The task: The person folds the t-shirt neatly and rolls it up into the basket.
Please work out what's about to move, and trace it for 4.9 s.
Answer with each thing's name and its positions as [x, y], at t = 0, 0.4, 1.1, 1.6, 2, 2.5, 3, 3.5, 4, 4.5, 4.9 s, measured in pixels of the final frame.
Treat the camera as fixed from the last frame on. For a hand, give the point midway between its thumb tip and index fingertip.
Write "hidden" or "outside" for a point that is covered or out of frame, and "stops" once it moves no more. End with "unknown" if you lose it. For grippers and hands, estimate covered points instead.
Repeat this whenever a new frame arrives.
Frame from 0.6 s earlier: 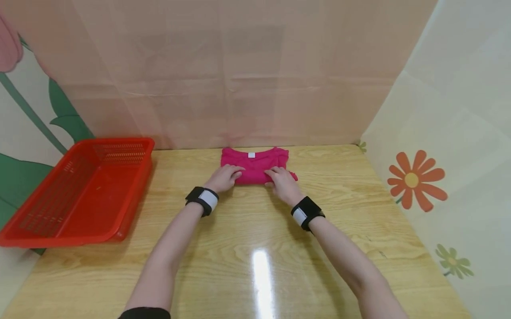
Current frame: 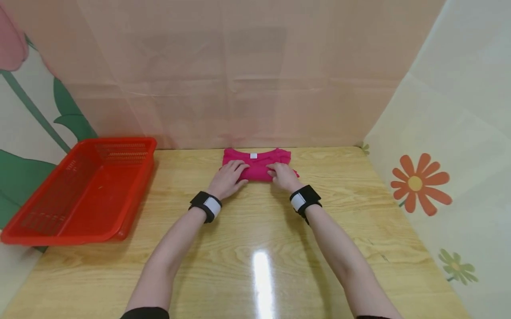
pink t-shirt: [257, 166] [257, 165] [256, 164] [256, 163] [256, 162] [257, 163] [256, 162] [258, 161] [259, 165] [258, 175] [258, 179]
left hand: [261, 173] [260, 171] [260, 164] [261, 163] [259, 163] [260, 158] [261, 161] [259, 158] [259, 163] [257, 173] [257, 178]
right hand: [281, 170] [280, 166] [276, 169] [279, 163] [279, 158] [278, 159] [281, 161] [282, 157] [287, 160] [291, 175] [291, 173]

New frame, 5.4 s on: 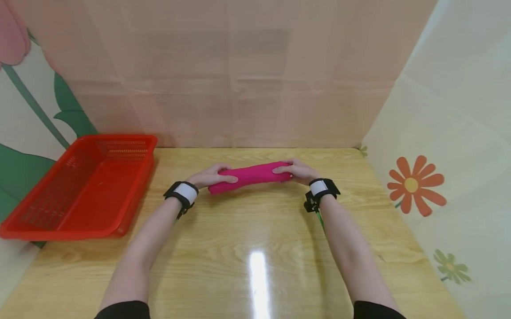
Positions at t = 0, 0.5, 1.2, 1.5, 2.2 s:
pink t-shirt: [251, 176] [236, 170] [206, 166] [196, 174] [198, 172]
left hand: [249, 176] [236, 176] [213, 176] [218, 169] [216, 153]
right hand: [286, 170] [273, 155] [244, 142] [232, 143] [225, 138]

